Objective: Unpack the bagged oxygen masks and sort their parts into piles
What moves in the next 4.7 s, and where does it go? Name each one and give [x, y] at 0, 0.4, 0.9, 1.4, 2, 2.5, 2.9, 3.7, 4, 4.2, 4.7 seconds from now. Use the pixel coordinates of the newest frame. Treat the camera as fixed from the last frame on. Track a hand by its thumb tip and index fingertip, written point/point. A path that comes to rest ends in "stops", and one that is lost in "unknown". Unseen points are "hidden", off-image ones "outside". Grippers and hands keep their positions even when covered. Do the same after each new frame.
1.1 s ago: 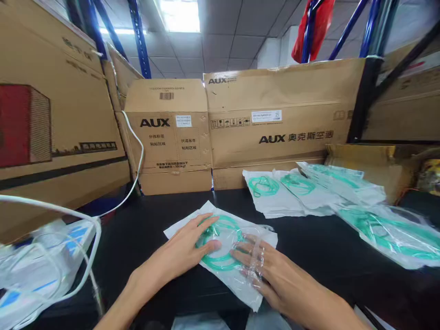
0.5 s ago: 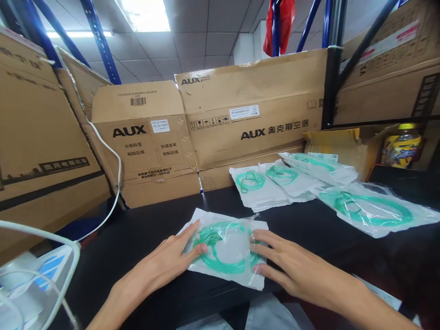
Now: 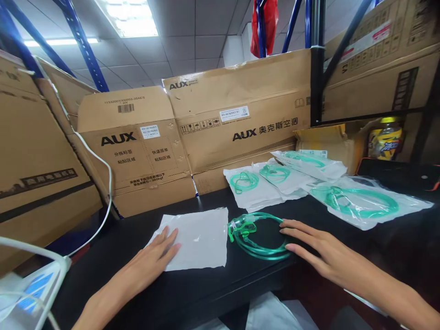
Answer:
white and clear plastic bag: [192, 239] [183, 225] [205, 201] [212, 196] [207, 203] stops
coiled green tubing: [265, 236] [266, 235] [263, 235] [256, 239] [223, 259] [220, 265] [221, 264] [219, 263] [219, 264] [220, 264] [220, 260]
clear oxygen mask: [239, 227] [240, 226] [241, 226] [231, 231] [199, 242] [201, 243] [200, 244] [195, 248] [196, 246] [193, 249] [170, 249]
green elastic strap: [242, 232] [243, 231] [247, 230] [243, 232] [207, 250] [185, 266] [181, 270] [180, 278] [176, 277] [155, 293] [130, 295]
left hand: [179, 248]/[178, 230] [200, 229]/[197, 217] [231, 202]/[220, 196] [230, 196]/[225, 198] [207, 246]/[207, 235] [213, 242]/[213, 241] [213, 245]/[212, 244] [206, 252]/[207, 248] [203, 255]/[206, 245] [203, 251]/[204, 250] [177, 241]/[180, 244]
right hand: [289, 248]/[278, 232] [289, 248]/[278, 232] [289, 248]/[278, 232] [281, 252]/[269, 236] [217, 242]/[215, 238] [216, 245]/[218, 246] [221, 239]/[220, 248] [227, 245]/[225, 252] [227, 245]/[224, 252] [226, 246]/[224, 252] [216, 246]/[220, 251]

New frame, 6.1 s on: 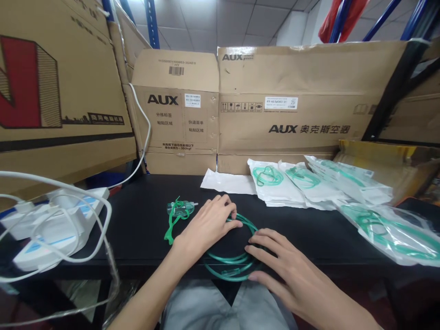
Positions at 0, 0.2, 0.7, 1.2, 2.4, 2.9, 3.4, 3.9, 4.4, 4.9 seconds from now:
coiled green tubing: [230, 246] [232, 243] [236, 250] [239, 239] [178, 176] [181, 184] stops
clear oxygen mask: [181, 208] [181, 208] [181, 208] [181, 208] [181, 208] [187, 208] [222, 207] [235, 201] [244, 199] [239, 203]
green elastic strap: [175, 220] [175, 220] [175, 220] [175, 220] [175, 220] [183, 226] [202, 237] [215, 219] [227, 212] [223, 221]
left hand: [242, 223]/[234, 222] [231, 217]/[223, 223] [222, 228]/[225, 219] [226, 221]/[222, 219] [168, 158]/[162, 166] [180, 215]/[190, 204] [223, 200]/[231, 198] [233, 206]/[230, 206] [229, 202]/[227, 200] [236, 212]/[231, 209]
right hand: [252, 277]/[243, 254] [253, 279]/[247, 252] [265, 262]/[252, 265] [273, 249]/[257, 244] [190, 159]/[192, 156] [207, 202]/[204, 209] [228, 209]/[224, 203] [232, 202]/[237, 197] [239, 196]/[242, 189] [234, 203]/[235, 203]

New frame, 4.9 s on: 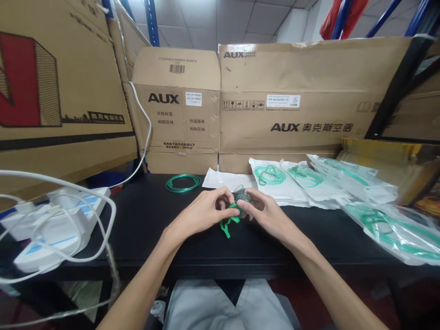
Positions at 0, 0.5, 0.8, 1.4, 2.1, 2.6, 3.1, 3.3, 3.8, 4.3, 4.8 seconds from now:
clear oxygen mask: [242, 202] [240, 201] [254, 197] [241, 206] [263, 197] [244, 207] [242, 196] [242, 198] [247, 199] [246, 200] [247, 208]
green elastic strap: [229, 221] [231, 221] [225, 205] [234, 215] [177, 216] [146, 217] stops
thin metal nose clip: hidden hidden hidden hidden hidden [235, 199] [240, 194] [242, 195] [246, 190] [244, 191] [242, 196]
left hand: [240, 211]/[234, 208] [237, 210]/[235, 213] [215, 199]/[211, 204] [237, 209]/[235, 213] unknown
right hand: [238, 202]/[238, 202] [237, 204]/[237, 204] [249, 195]/[248, 191] [236, 211]/[236, 209] [257, 198]/[256, 186] [237, 214]/[232, 199] [246, 200]/[236, 184] [247, 200]/[238, 186] [248, 195]/[243, 183] [246, 196]/[240, 186] [246, 200]/[238, 194]

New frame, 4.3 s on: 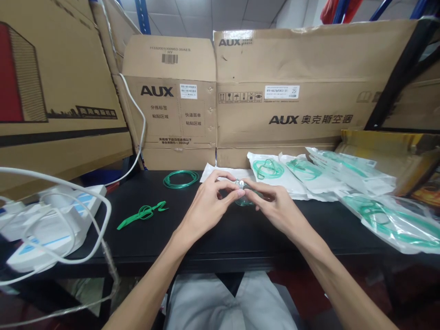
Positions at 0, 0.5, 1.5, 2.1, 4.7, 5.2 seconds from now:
clear oxygen mask: [243, 194] [245, 202] [249, 201] [205, 194] [204, 188] [204, 188]
thin metal nose clip: [241, 185] [240, 190] [231, 192] [202, 226] hidden [200, 224]
white and clear plastic bag: [350, 171] [350, 171] [350, 171] [350, 171] hidden [261, 163]
coiled green tubing: [351, 167] [351, 167] [351, 167] [351, 167] hidden [294, 169]
left hand: [243, 191]/[243, 194] [244, 198]/[245, 187] [235, 202]/[237, 192] [206, 234]/[207, 223] [241, 195]/[247, 190] [217, 146]/[217, 158]
right hand: [244, 191]/[238, 181] [244, 194]/[236, 189] [243, 205]/[242, 198] [207, 196]/[204, 188] unknown

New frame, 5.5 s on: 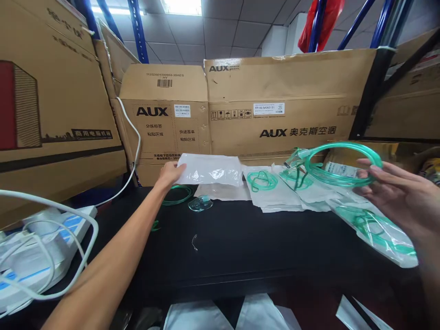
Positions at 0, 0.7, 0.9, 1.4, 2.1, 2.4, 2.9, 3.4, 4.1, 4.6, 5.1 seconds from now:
white and clear plastic bag: [239, 182] [219, 188] stops
coiled green tubing: [343, 165] [331, 168] [328, 169] [320, 172] [255, 231] [256, 235] stops
clear oxygen mask with green strap: [296, 167] [283, 170] [281, 171] [270, 176] [221, 243] [223, 237] [223, 237] [225, 227] [232, 237] [226, 230] [235, 237]
right hand: [364, 172]/[361, 162] [353, 171]/[345, 162] [350, 172]/[341, 163] [339, 174]/[327, 165] [270, 217]/[263, 219] [261, 213]/[255, 210] [241, 222]/[239, 226] [242, 227]/[240, 234] [245, 231]/[240, 243] [241, 232]/[239, 240] [247, 232]/[243, 244]

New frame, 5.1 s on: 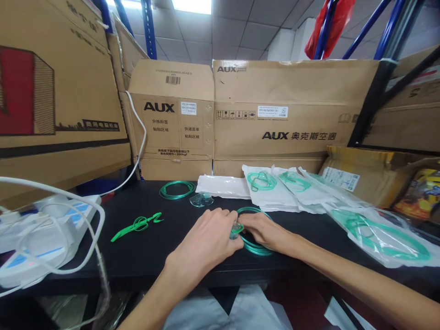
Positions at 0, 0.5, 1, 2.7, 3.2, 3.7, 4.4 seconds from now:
coiled green tubing: [255, 232] [255, 230] [255, 226] [230, 222] [177, 182] stops
clear oxygen mask with green strap: [235, 230] [224, 224] [217, 224] [216, 226] [216, 226] [216, 226] [229, 209]
left hand: [234, 234]/[233, 233] [229, 227]/[221, 231] [229, 216]/[226, 209] [213, 205]/[211, 212] [173, 167]/[173, 173] [176, 176]/[171, 178] [233, 199]/[226, 214]
right hand: [245, 227]/[242, 238] [241, 222]/[241, 228] [246, 218]/[237, 220] [308, 266]/[295, 241] [289, 225]/[279, 220] [284, 229]/[273, 223] [236, 221]/[227, 201]

